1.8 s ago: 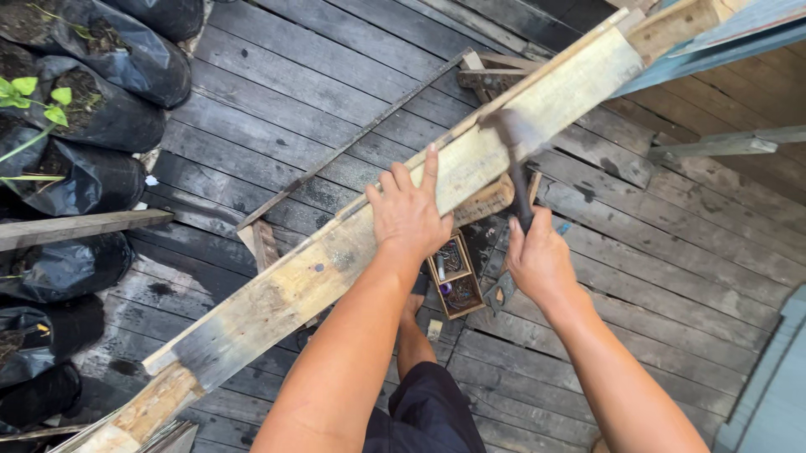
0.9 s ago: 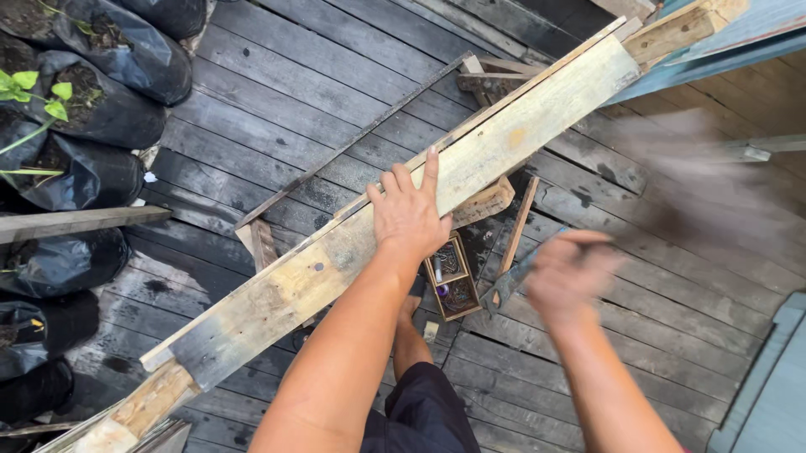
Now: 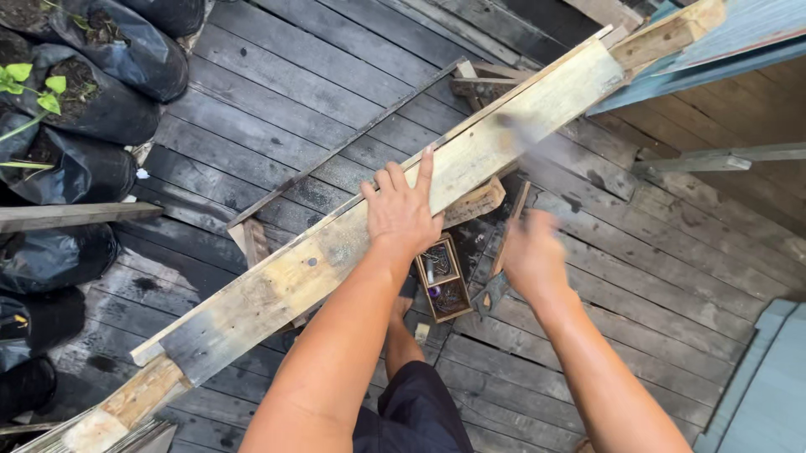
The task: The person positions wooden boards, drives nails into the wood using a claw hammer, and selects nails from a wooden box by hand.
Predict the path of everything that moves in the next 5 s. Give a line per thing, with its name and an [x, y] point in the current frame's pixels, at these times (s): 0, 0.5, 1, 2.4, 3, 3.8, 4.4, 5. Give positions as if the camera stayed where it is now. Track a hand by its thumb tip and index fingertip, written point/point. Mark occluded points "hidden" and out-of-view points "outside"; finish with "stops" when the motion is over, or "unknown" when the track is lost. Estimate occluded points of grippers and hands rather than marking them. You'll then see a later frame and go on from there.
claw hammer: [526, 176] [517, 148] [547, 49] [535, 38] [549, 114] [536, 264] [466, 315] [473, 330]
left hand: [441, 216]/[426, 147] [439, 213]/[421, 143] [441, 207]/[396, 161] [433, 198]/[391, 156] [437, 210]/[418, 143] [440, 185]/[410, 111] [434, 166]/[413, 108] [444, 166]/[418, 101]
right hand: [509, 219]/[529, 208] [517, 210]/[532, 201] [528, 92]/[533, 100] [523, 78]/[526, 87] [540, 162]/[542, 159] [526, 306]/[525, 301] [457, 357]/[455, 351] [458, 366]/[457, 363]

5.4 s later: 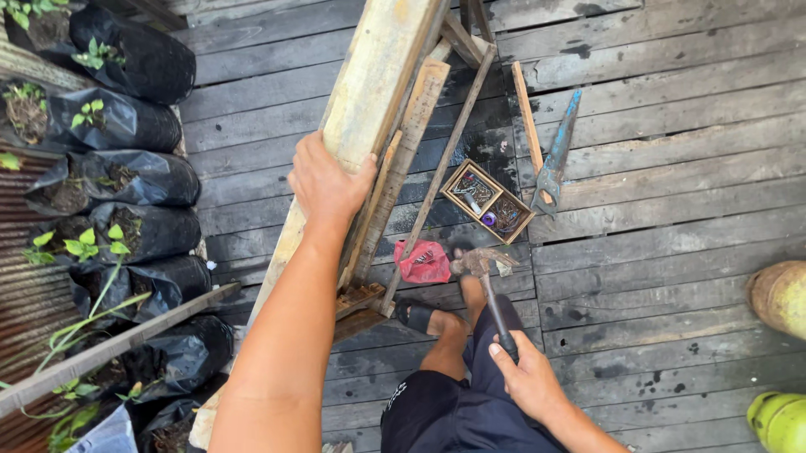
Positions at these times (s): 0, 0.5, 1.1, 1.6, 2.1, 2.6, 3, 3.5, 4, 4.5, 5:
claw hammer: [492, 302] [478, 314] [547, 308] [507, 287] [388, 235] [429, 239] [455, 257] [492, 276] [520, 273] [541, 285] [520, 288]
left hand: [370, 161]/[318, 133] [361, 223]/[295, 184] [360, 242]/[292, 204] [311, 357]/[248, 331] [304, 354]/[251, 334] [300, 356]/[247, 331] [298, 353]/[245, 321] [295, 356]/[242, 323] [308, 339]/[238, 297] [488, 262]/[478, 249] [486, 225]/[482, 223]
right hand: [493, 348]/[496, 344] [480, 354]/[485, 356] [558, 345]/[565, 348] [530, 320]/[527, 307] [416, 272]/[417, 252] [433, 283]/[434, 279] [459, 296]/[460, 292] [497, 310]/[498, 308] [520, 308]/[519, 311] [528, 301]/[530, 304] [513, 307]/[511, 311]

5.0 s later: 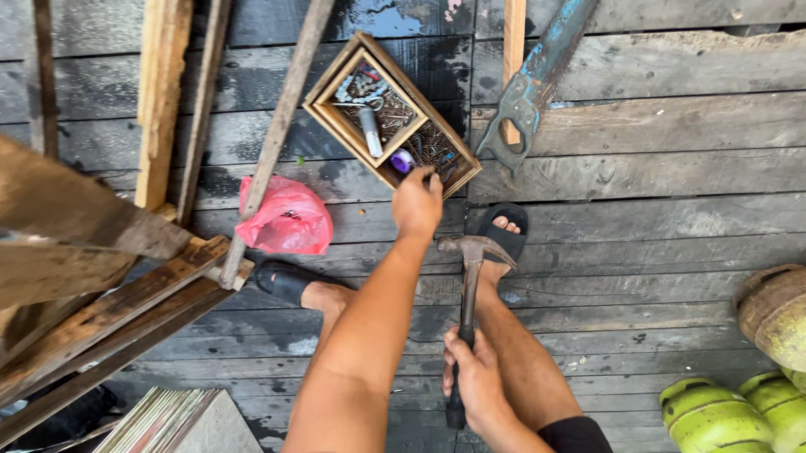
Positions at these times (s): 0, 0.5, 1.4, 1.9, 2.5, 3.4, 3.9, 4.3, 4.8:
left hand: [436, 178]/[431, 171] [425, 154]/[429, 147] [441, 148]/[433, 141] [437, 156]/[430, 154] [427, 160]/[428, 154] [443, 156]/[438, 135] [444, 167]/[434, 166] [439, 161]/[434, 135] [443, 166]/[431, 162]

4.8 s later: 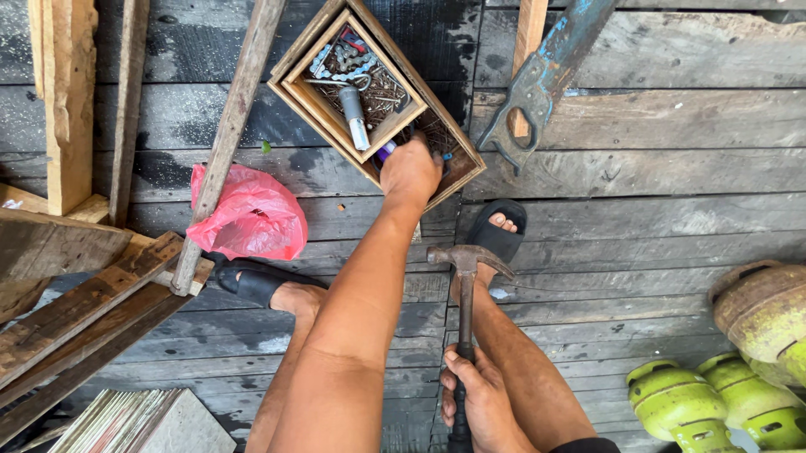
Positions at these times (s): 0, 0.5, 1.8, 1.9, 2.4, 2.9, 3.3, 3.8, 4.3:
left hand: [440, 156]/[426, 150] [430, 142]/[428, 135] [429, 134]/[424, 132] [426, 137]/[422, 133] [437, 154]/[435, 153] [427, 156]/[443, 150] [418, 156]/[437, 147] [419, 166]/[433, 148] [438, 159]/[440, 160]

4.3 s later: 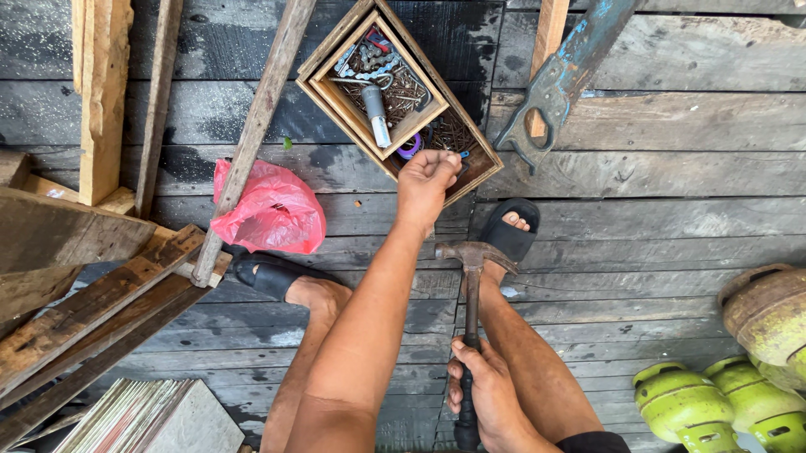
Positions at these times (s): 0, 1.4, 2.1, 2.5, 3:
claw hammer: [471, 312] [488, 311] [566, 385] outside hidden
small nail: [451, 155] [441, 213] hidden hidden hidden
left hand: [450, 158]/[452, 159] [438, 226]/[447, 209] outside unknown
right hand: [458, 346]/[454, 350] [467, 331]/[471, 336] [541, 442]/[555, 426] outside unknown

